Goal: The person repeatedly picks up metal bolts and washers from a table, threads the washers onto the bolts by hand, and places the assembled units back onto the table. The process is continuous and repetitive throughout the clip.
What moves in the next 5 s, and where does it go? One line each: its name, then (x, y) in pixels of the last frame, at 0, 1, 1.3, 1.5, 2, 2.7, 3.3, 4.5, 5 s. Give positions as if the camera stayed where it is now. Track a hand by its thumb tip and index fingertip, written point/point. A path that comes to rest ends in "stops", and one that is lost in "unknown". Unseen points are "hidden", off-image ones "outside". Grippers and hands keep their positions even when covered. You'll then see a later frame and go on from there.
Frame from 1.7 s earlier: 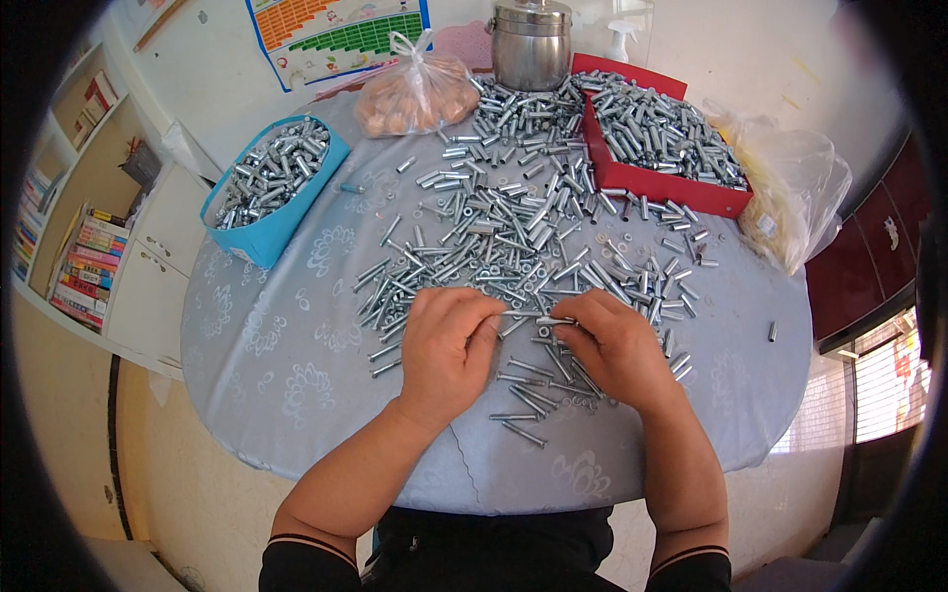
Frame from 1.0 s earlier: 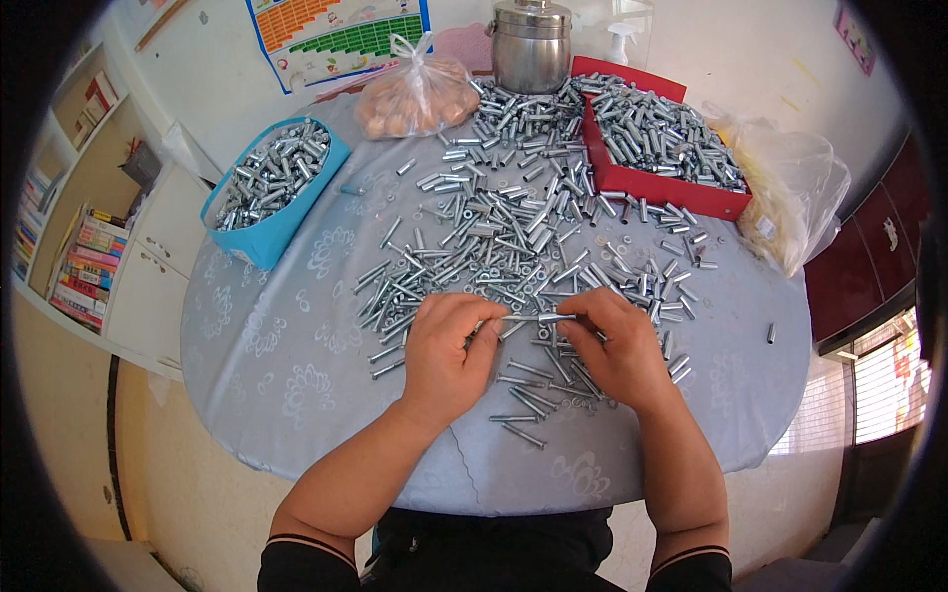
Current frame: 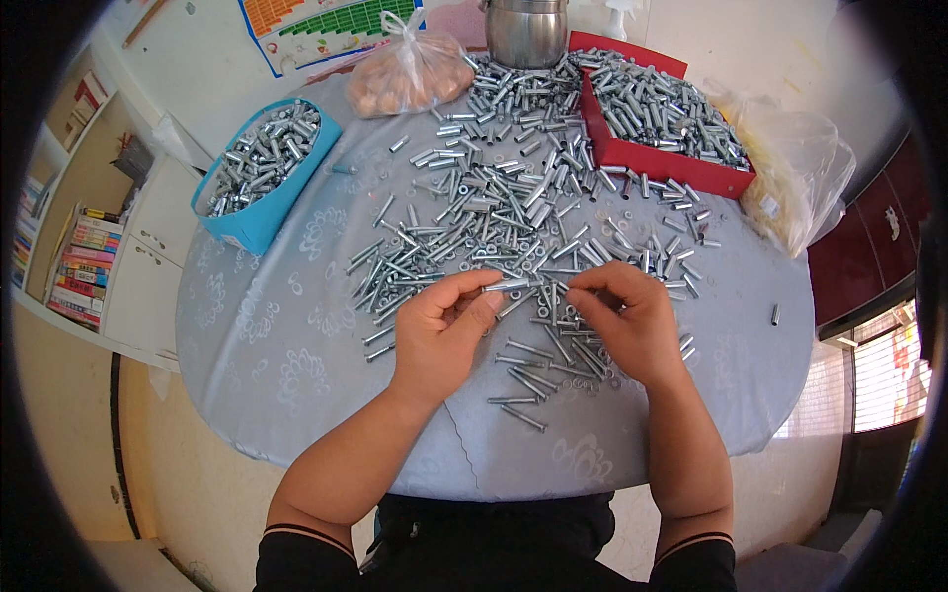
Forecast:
steel bolt: (507, 286) (534, 314) (535, 316) (547, 329) (551, 327) (551, 325) hidden hidden (545, 319)
steel sleeve tube: (507, 286) (534, 314) (535, 316) (547, 329) (551, 327) (551, 325) hidden hidden (545, 319)
left hand: (499, 303)/(502, 278) (520, 328)/(524, 303) (526, 332)/(531, 309) (533, 342)/(539, 319) stops
right hand: (573, 305)/(576, 292) (606, 317)/(601, 309) (625, 340)/(620, 335) (638, 360)/(632, 353) (631, 351)/(632, 343) (579, 343)/(585, 327) (601, 393)/(591, 378) (590, 400)/(589, 392) (581, 393)/(586, 382)

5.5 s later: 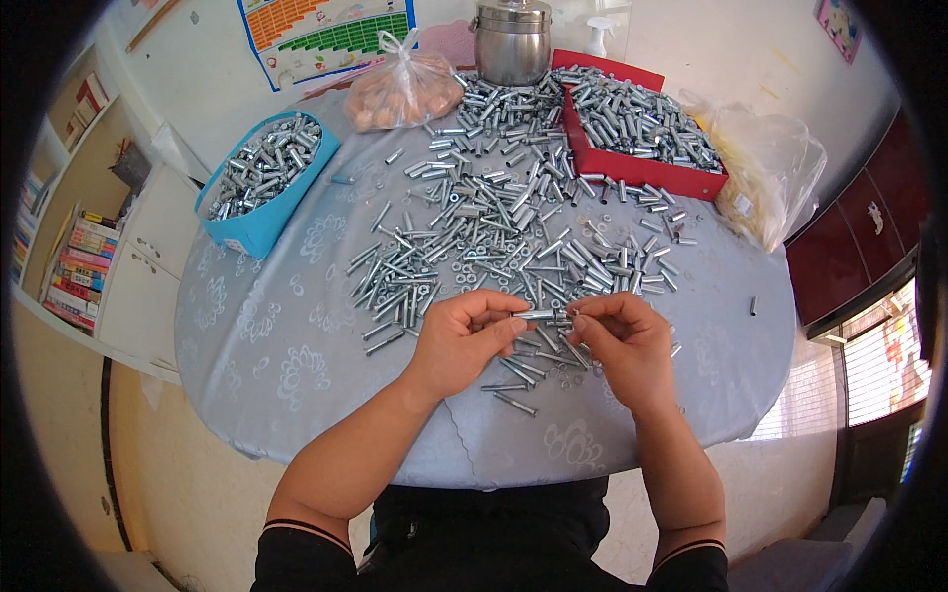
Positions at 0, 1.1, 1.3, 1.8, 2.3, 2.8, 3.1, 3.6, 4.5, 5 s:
steel bolt: (533, 314) (504, 282) (506, 286) (512, 293) (509, 291) (515, 292) (518, 300) stops
steel sleeve tube: (533, 314) (504, 282) (506, 286) (512, 293) (509, 291) (515, 292) (518, 300) stops
small hex nut: hidden hidden hidden hidden (549, 277) (540, 287) (544, 292) stops
left hand: (520, 326)/(526, 309) (491, 294)/(496, 278) (492, 296)/(497, 280) (498, 305)/(502, 286) (496, 305)/(500, 286) (500, 305)/(504, 288) (503, 311)/(508, 295) (506, 314)/(512, 298) (500, 307)/(509, 294) (499, 308)/(508, 296)
right hand: (580, 324)/(581, 317) (562, 292)/(560, 282) (565, 305)/(560, 299) (566, 309)/(563, 304) (555, 287)/(558, 283) (545, 301)/(543, 278) (548, 296)/(545, 290) (548, 294)/(551, 305) (548, 302)/(543, 286) (549, 309)/(543, 289)

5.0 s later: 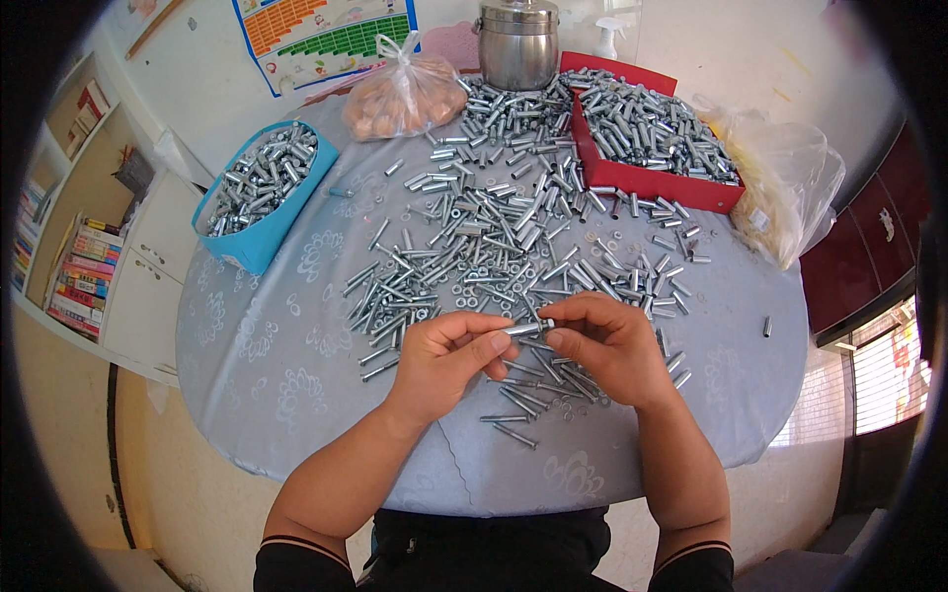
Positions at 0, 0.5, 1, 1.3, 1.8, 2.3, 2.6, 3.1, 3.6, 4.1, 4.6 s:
steel bolt: (521, 329) (526, 338) (522, 331) (520, 328) (515, 329) (513, 329) (514, 330) (516, 331) (547, 401) hidden hidden
steel sleeve tube: (521, 329) (526, 338) (522, 331) (520, 328) (515, 329) (513, 329) (514, 330) (516, 331) (547, 401) hidden hidden
left hand: (499, 338)/(509, 324) (508, 351)/(515, 333) (503, 343)/(513, 326) (502, 339)/(510, 323) (500, 342)/(507, 321) (501, 344)/(506, 321) (502, 344)/(507, 323) (504, 345)/(508, 323) (483, 323)/(486, 296) (476, 317)/(479, 295) (502, 365)/(511, 354)
right hand: (552, 340)/(546, 317) (554, 320)/(556, 345) (558, 323)/(555, 320) (557, 320)/(555, 324) (547, 340)/(550, 328) (547, 328)/(547, 320) (547, 332)/(548, 319) (547, 337)/(546, 329) (562, 367)/(558, 363) (615, 264)/(587, 261) (623, 265)/(604, 274)

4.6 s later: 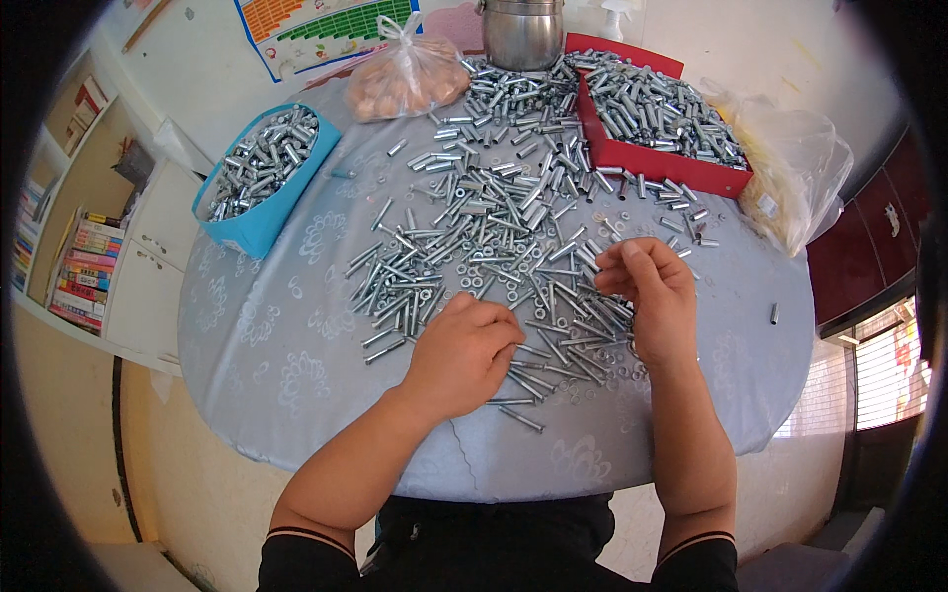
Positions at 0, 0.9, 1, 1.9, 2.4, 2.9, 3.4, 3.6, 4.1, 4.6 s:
steel bolt: (530, 349) (530, 313) (529, 314) (523, 304) (528, 303) (525, 302) (509, 296) (511, 301) (514, 303) (519, 306)
steel sleeve tube: hidden hidden (598, 253) (563, 290) (534, 301) (525, 302) (509, 296) (511, 301) (514, 303) (519, 306)
left hand: (508, 347)/(518, 336) (510, 323)/(509, 312) (509, 323)/(509, 312) (498, 318)/(497, 308) (505, 322)/(506, 306) (510, 322)/(515, 293) (493, 307)/(499, 290) (496, 312)/(502, 293) (500, 315)/(505, 296) (504, 319)/(511, 300)
right hand: (632, 245)/(613, 254) (601, 286)/(604, 253) (607, 281)/(604, 244) (571, 293)/(571, 276) (557, 308)/(552, 292) (563, 304)/(559, 293) (585, 306)/(582, 295) (594, 341)/(584, 332) (590, 334)/(583, 324) (586, 328)/(585, 318)

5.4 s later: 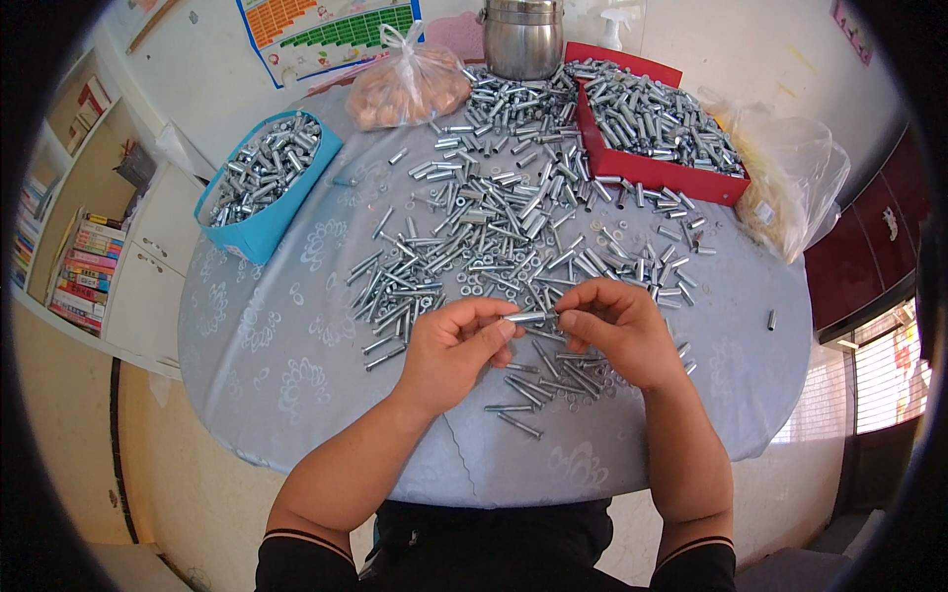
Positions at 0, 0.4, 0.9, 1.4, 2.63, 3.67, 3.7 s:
right hand: (566, 319)/(561, 310) (565, 320)/(560, 311) (601, 345)/(592, 339) (584, 312)/(582, 305) (562, 325)/(561, 309) (573, 314)/(573, 306) (574, 312)/(572, 304)

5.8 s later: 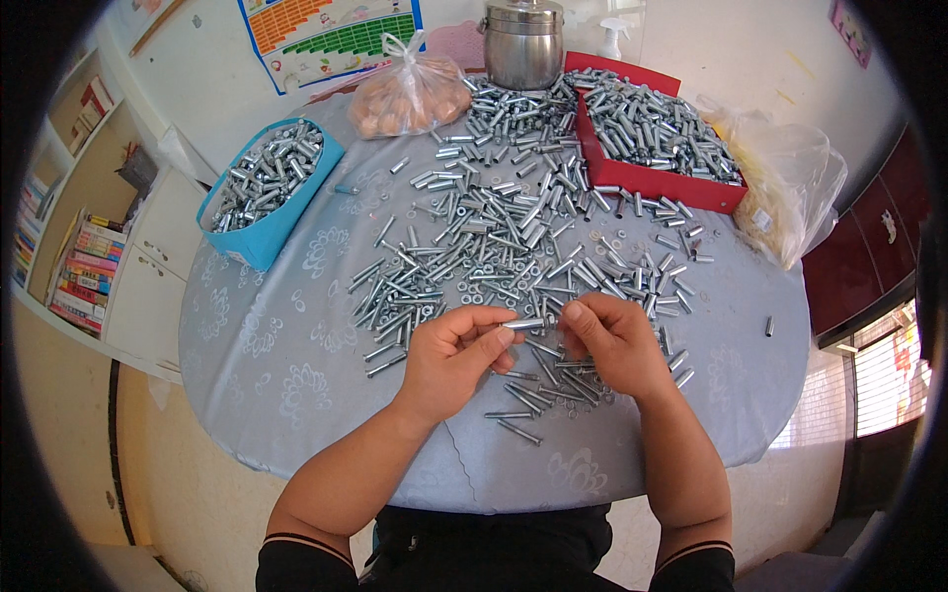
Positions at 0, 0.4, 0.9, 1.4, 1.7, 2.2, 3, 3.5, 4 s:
right hand: (556, 333)/(557, 317) (556, 329)/(556, 314) (552, 337)/(552, 322) (552, 331)/(549, 320) (556, 326)/(551, 317) (631, 256)/(610, 220) (633, 260)/(618, 257) (631, 264)/(623, 262) (577, 297)/(567, 282)

